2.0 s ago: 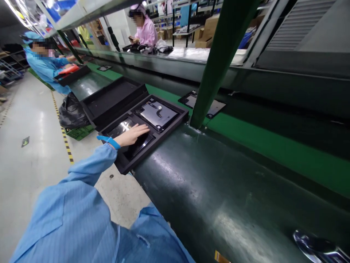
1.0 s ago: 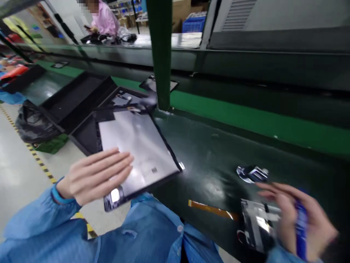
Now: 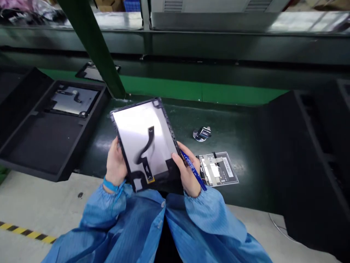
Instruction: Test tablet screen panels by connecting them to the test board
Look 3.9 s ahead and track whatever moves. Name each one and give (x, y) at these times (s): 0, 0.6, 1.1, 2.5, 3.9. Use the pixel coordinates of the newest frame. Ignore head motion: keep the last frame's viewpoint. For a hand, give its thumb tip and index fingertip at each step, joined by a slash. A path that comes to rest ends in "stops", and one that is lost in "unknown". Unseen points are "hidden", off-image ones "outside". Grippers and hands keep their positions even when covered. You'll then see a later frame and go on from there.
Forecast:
tablet screen panel: (147, 144) (145, 152) (167, 149) (169, 147) (164, 146)
blue marker pen: (193, 169) (217, 173) (215, 169) (210, 176) (187, 182)
orange flex cable: (187, 166) (199, 161) (198, 167) hidden (198, 168)
left hand: (126, 136)/(143, 137) (135, 149)/(133, 144) (157, 142)/(158, 141) (180, 161)/(180, 163) (156, 159)/(154, 144)
right hand: (172, 152)/(173, 141) (194, 167)/(196, 163) (196, 156)/(193, 158) (185, 164)/(186, 172) (164, 167)/(170, 177)

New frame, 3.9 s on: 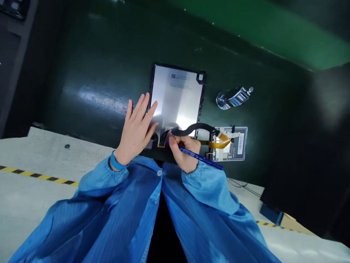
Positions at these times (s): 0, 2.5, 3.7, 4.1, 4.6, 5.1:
tablet screen panel: (176, 106) hidden (183, 138) (191, 149) (194, 147) (197, 145)
blue marker pen: (200, 158) (239, 148) (289, 140) (329, 250) hidden hidden
clear protective film: hidden hidden (192, 141) (216, 171) (221, 210) (232, 169)
right hand: (171, 136)/(177, 149) (239, 130)/(234, 128) (289, 98)/(277, 100) (256, 192)/(249, 207) (283, 252)/outside unknown

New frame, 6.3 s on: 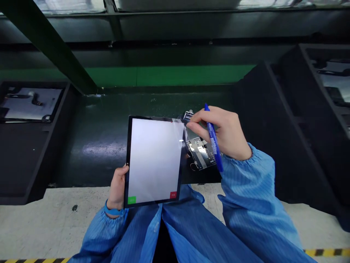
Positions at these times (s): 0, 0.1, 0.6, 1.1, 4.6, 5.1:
tablet screen panel: (155, 161) (158, 160) (163, 170) (177, 170) (162, 154) (156, 152)
blue marker pen: (213, 139) (223, 138) (187, 134) (212, 113) (172, 173) (220, 154)
clear protective film: (157, 161) (164, 158) (129, 148) (124, 133) (166, 150) (159, 148)
left hand: (131, 165)/(137, 162) (138, 165)/(142, 162) (138, 165)/(146, 164) (138, 159)/(140, 151) (137, 161)/(144, 158) (131, 158)/(136, 158)
right hand: (185, 122)/(193, 130) (179, 118)/(192, 128) (178, 148)/(168, 98) (196, 103)/(183, 95) (156, 173)/(152, 157) (200, 135)/(202, 123)

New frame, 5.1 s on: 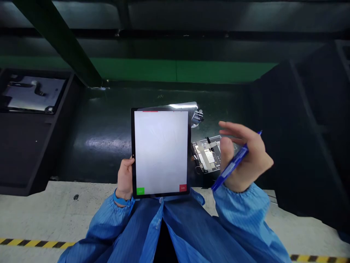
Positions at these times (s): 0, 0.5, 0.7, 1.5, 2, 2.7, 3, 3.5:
tablet screen panel: (161, 152) (160, 149) (159, 149) (160, 149) (158, 150) (148, 149) (152, 149) (152, 148)
blue marker pen: (234, 163) (216, 168) (208, 170) (197, 167) (209, 168) (224, 159) stops
clear protective film: (164, 148) (164, 153) (164, 156) (159, 146) (158, 147) (147, 146) (151, 146) (151, 147)
left hand: (135, 157)/(140, 157) (136, 149)/(142, 151) (132, 146)/(145, 144) (131, 148)/(143, 144) (132, 148)/(141, 145) (121, 147)/(127, 141) (124, 147)/(133, 142) (122, 148)/(133, 144)

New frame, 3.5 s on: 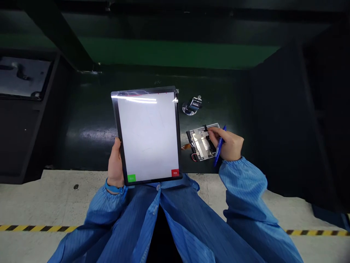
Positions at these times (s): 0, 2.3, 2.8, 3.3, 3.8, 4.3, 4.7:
tablet screen panel: (149, 136) (166, 144) (161, 140) (152, 135) (158, 139) (154, 141) (127, 132)
blue marker pen: (220, 146) hidden hidden (180, 218) (181, 202) (272, 172) (227, 146)
clear protective film: (148, 134) hidden hidden (144, 182) (131, 183) (155, 156) (127, 129)
left hand: (117, 136)/(128, 132) (130, 140)/(139, 134) (127, 140)/(140, 136) (123, 137)/(139, 138) (121, 141)/(133, 146) (119, 143)/(131, 146) (101, 141)/(111, 135)

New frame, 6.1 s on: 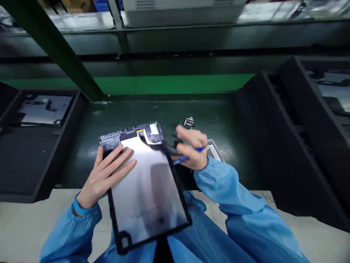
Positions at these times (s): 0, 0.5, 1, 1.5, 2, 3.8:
tablet screen panel: (145, 186) (144, 160) (145, 158) (146, 159) (141, 133) (108, 65)
tablet screen panel: (44, 110) (44, 110) (44, 110) (44, 110) (44, 110) (13, 109)
blue marker pen: (188, 156) (203, 146) (184, 162) (196, 137) (196, 136) (192, 162)
orange flex cable: (172, 150) (186, 154) (188, 158) (189, 161) stops
left hand: (120, 168)/(137, 160) (124, 150)/(139, 142) (160, 156)/(163, 157) (147, 186)/(154, 166) (113, 148)/(133, 135) outside/(3, 105)
right hand: (170, 148)/(167, 143) (177, 145)/(188, 136) (164, 156)/(174, 152) (183, 132)/(185, 122) (186, 128)/(188, 112) (175, 147)/(166, 147)

